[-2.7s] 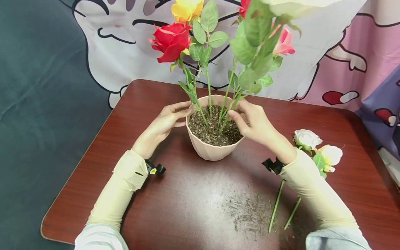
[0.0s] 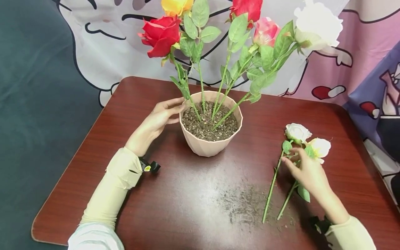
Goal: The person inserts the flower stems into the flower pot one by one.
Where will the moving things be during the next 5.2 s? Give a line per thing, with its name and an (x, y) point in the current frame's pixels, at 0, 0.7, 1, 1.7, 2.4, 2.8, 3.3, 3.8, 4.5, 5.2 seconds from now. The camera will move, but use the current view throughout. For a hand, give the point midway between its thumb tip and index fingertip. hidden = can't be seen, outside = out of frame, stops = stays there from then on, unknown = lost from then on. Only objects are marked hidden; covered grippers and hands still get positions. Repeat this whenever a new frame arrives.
white rose: (278, 167) (276, 167) (275, 164) (287, 158) (359, 123) (342, 90) (248, 53) (214, 49) (210, 50) (193, 56)
right hand: (286, 155) (273, 179) (274, 179) (282, 167) (314, 139) (291, 104) (221, 100) (205, 98) (199, 104) (190, 109)

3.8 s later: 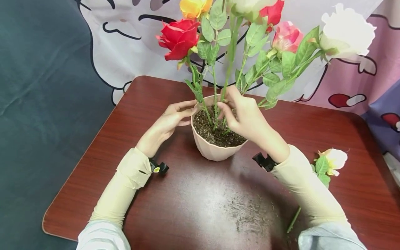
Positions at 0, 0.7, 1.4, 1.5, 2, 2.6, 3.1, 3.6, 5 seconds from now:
white rose: (231, 52) (226, 53) (208, 58) (200, 65) (196, 59) (197, 61) (195, 64) stops
pale yellow rose: (321, 174) (321, 174) (321, 174) (321, 174) (321, 174) (321, 174) (321, 174) (321, 174) (316, 180)
right hand: (220, 101) (213, 108) (203, 112) (201, 112) (200, 108) (211, 108) (265, 122) (330, 151) (304, 207)

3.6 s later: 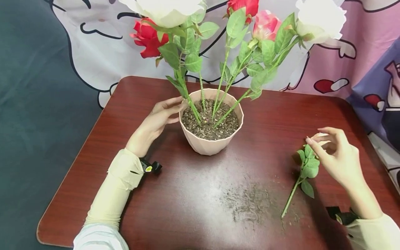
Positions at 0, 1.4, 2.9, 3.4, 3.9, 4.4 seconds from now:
pale yellow rose: (304, 174) (301, 164) hidden (304, 77) (234, 64) (229, 70)
right hand: (315, 137) (296, 193) (300, 133) (258, 102) (216, 105) (211, 115)

